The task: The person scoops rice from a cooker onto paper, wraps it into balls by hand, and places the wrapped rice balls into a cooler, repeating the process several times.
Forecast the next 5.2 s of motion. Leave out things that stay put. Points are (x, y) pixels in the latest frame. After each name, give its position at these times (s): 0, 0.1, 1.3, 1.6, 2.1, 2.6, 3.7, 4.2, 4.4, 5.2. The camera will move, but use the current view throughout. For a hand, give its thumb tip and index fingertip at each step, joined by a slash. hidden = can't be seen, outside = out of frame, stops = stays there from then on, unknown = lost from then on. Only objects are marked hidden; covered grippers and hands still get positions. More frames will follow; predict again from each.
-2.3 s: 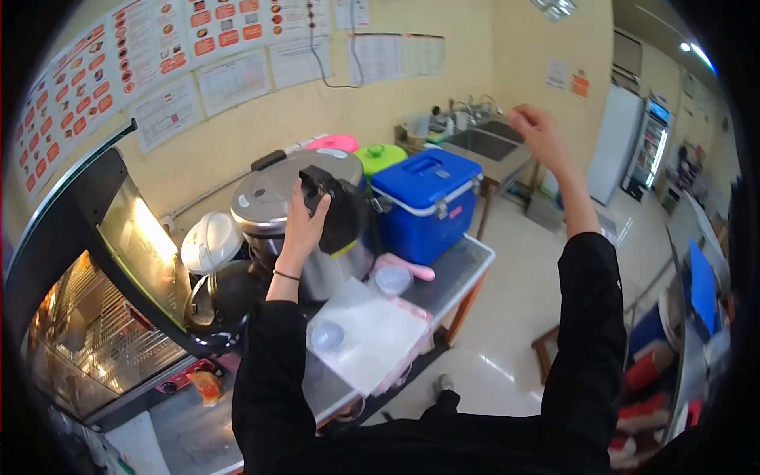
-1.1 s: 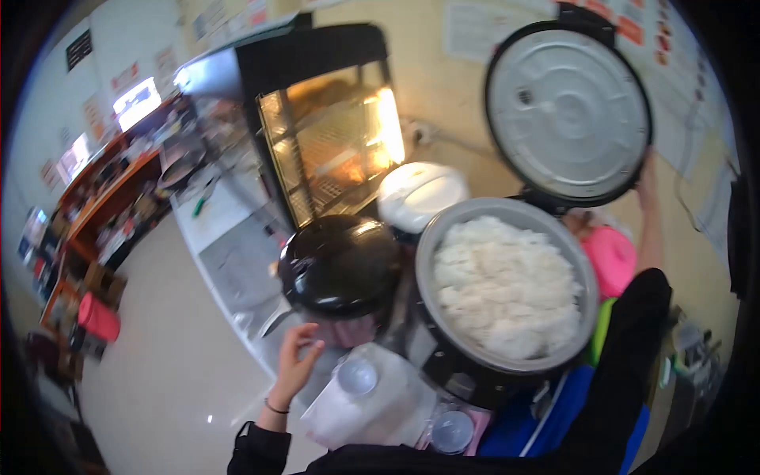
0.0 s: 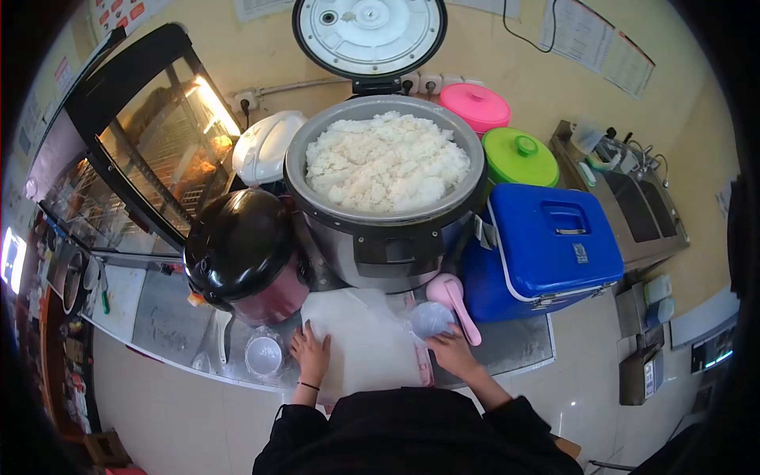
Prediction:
pink rice scoop: (451, 299) (451, 299) (451, 299) (446, 289) (454, 305) (448, 121) (372, 181) (390, 176) (400, 135) (481, 157)
small plastic-covered bowl: (431, 319) (447, 337) (509, 340) stops
stack of white wrapping papers: (366, 344) (368, 346) (379, 360) (378, 342) (376, 348) (370, 352) (370, 352) (370, 352) (370, 352) (390, 340)
rice ball with paper wrapper: hidden hidden hidden hidden hidden hidden hidden (367, 189) (368, 134) (465, 136)
left hand: (327, 338)/(308, 324) (330, 342)/(312, 327) (348, 398)/(332, 390) (330, 366)/(321, 353) (335, 376)/(321, 357) (338, 316)/(300, 271) unknown
right hand: (435, 350)/(427, 340) (453, 366)/(448, 359) (450, 341)/(456, 325) (456, 310)/(457, 299) (464, 337)/(468, 321) (489, 139)/(493, 130) (382, 185)/(387, 171) (406, 175)/(418, 178) (416, 142)/(425, 155) (499, 185)/(491, 202)

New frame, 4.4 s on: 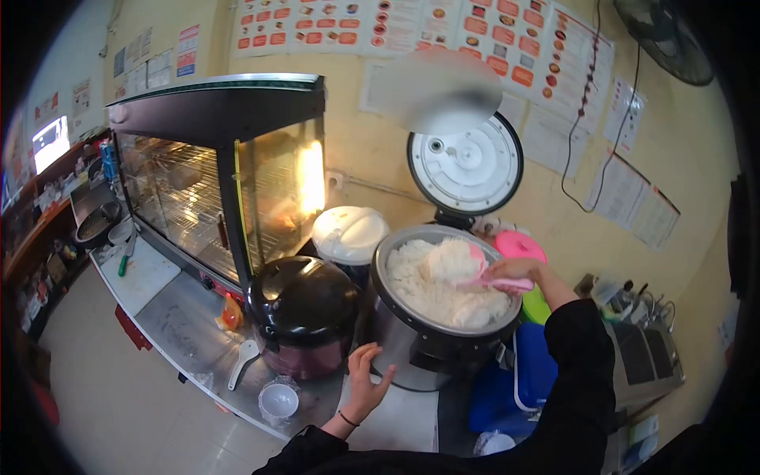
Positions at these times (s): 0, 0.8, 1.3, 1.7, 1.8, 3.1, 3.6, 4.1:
pink rice scoop: (467, 267) (524, 300) (453, 418) (396, 422) (392, 424) (392, 426) (454, 412) (452, 407)
rice ball with paper wrapper: (452, 261) (521, 282) (446, 406) hidden hidden hidden (388, 427) (388, 427)
left hand: (397, 375)/(378, 348) (402, 399)/(401, 399) (326, 403)/(325, 385) (354, 448)/(347, 422) (354, 450)/(346, 424) unknown
right hand: (484, 278)/(486, 288) (533, 319)/(524, 330) (462, 439)/(453, 440) (418, 439)/(423, 431) (407, 446)/(412, 437) (412, 440)/(411, 426) (454, 427)/(467, 418) (432, 437)/(432, 430)

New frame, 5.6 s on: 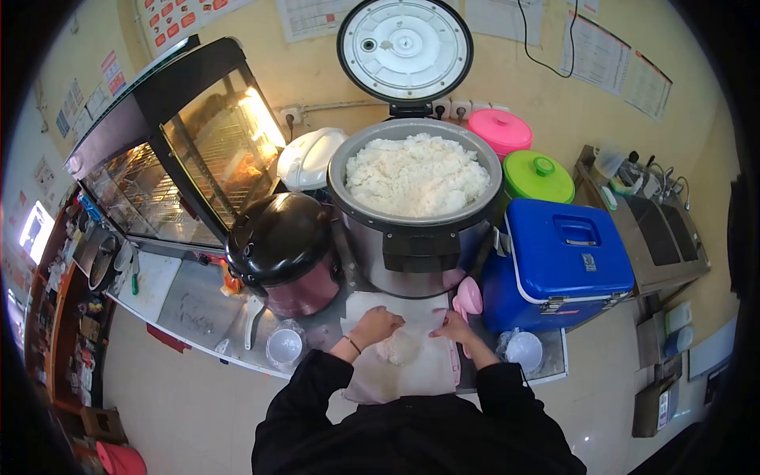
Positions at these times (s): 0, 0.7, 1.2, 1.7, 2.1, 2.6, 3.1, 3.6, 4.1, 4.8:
rice ball with paper wrapper: (399, 347) (401, 356) (403, 351) (400, 350) (397, 348) (398, 347) (397, 346) (395, 343) (404, 336) (466, 324)
left hand: (398, 327)/(400, 324) (399, 361)/(399, 344) (399, 351)/(393, 343) (399, 327)/(399, 305) (355, 342)/(333, 314) (379, 365)/(378, 347) (378, 343)/(379, 330) (384, 363)/(379, 344) (381, 349)/(389, 334) (464, 339)/(452, 309)
right hand: (429, 332)/(433, 311) (433, 374)/(435, 376) (448, 348)/(436, 344) (412, 365)/(402, 349) (406, 366)/(397, 346) (427, 362)/(420, 350) (418, 344)/(417, 332) (398, 361)/(414, 338) (405, 323)/(395, 327) (457, 334)/(479, 307)

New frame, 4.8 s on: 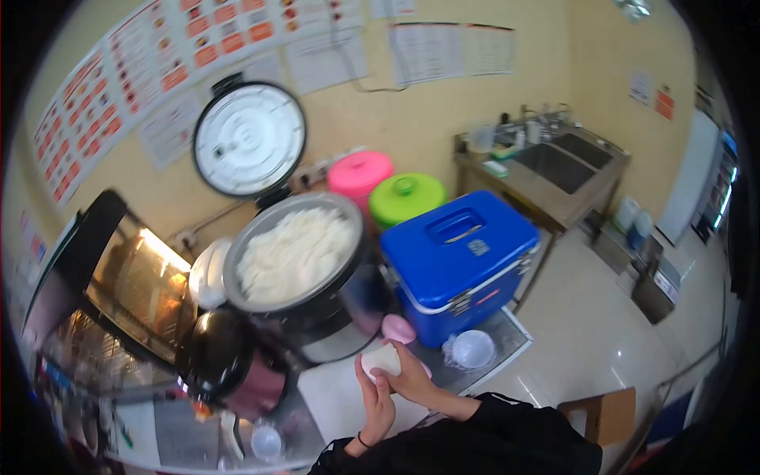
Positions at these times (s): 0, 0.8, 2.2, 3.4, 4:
rice ball with paper wrapper: (380, 361) (491, 221) (421, 286) hidden hidden
blue cooler lid with white underside: (460, 243) (439, 172) (433, 168) (423, 166) (399, 169)
left hand: (378, 375)/(363, 355) (400, 152)/(388, 148) (397, 151)/(381, 152) (379, 149)/(355, 136) (231, 408)/(217, 403)
right hand: (373, 373)/(385, 342) (497, 210)/(481, 209) (415, 287)/(415, 286) (437, 209)/(432, 197) (400, 361)/(410, 353)

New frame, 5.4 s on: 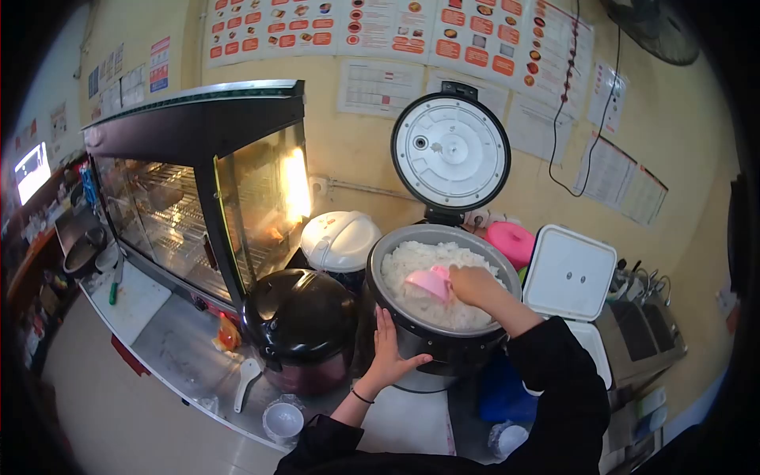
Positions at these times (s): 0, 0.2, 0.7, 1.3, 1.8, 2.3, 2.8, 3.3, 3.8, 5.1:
pink rice scoop: (430, 284) (426, 296) (436, 303) (410, 283) (457, 286) (428, 424) (397, 431) (404, 424) (466, 408) (466, 408)
rice ball with paper wrapper: hidden hidden (429, 308) (399, 286) (451, 286) (424, 420) (412, 426) (402, 430) (392, 434) (392, 435)
right hand: (451, 283)/(455, 277) (449, 298)/(454, 288) (461, 309)/(466, 303) (430, 295)/(439, 291) (479, 302)/(481, 306) (446, 436)/(440, 433) (418, 447)/(422, 439) (418, 439)/(427, 433) (446, 423)/(448, 408) (435, 417)/(434, 418)

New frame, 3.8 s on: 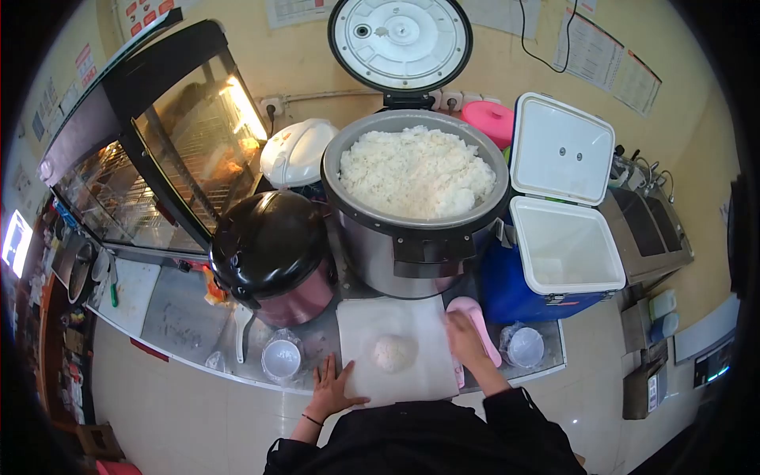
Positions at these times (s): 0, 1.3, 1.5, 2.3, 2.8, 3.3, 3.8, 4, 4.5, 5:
rice ball with paper wrapper: (393, 353) (391, 353) (390, 353) (392, 352) (393, 352) (393, 353) (398, 343) (418, 341) (550, 268) (525, 268)
left hand: (368, 400)/(349, 363) (406, 380)/(400, 350) (403, 379)/(398, 353) (395, 345)/(397, 329) (368, 376)/(373, 359) (373, 365)/(374, 353) (378, 354)/(377, 338) (392, 345)/(403, 328) (562, 300)/(553, 248) (509, 290)/(497, 263)
right hand: (449, 332)/(448, 315) (437, 325)/(438, 327) (441, 374)/(444, 374) (420, 369)/(402, 352) (426, 357)/(418, 351) (417, 354)/(409, 341) (410, 328)/(395, 338) (427, 316)/(412, 329) (567, 245)/(545, 239) (523, 257)/(516, 259)

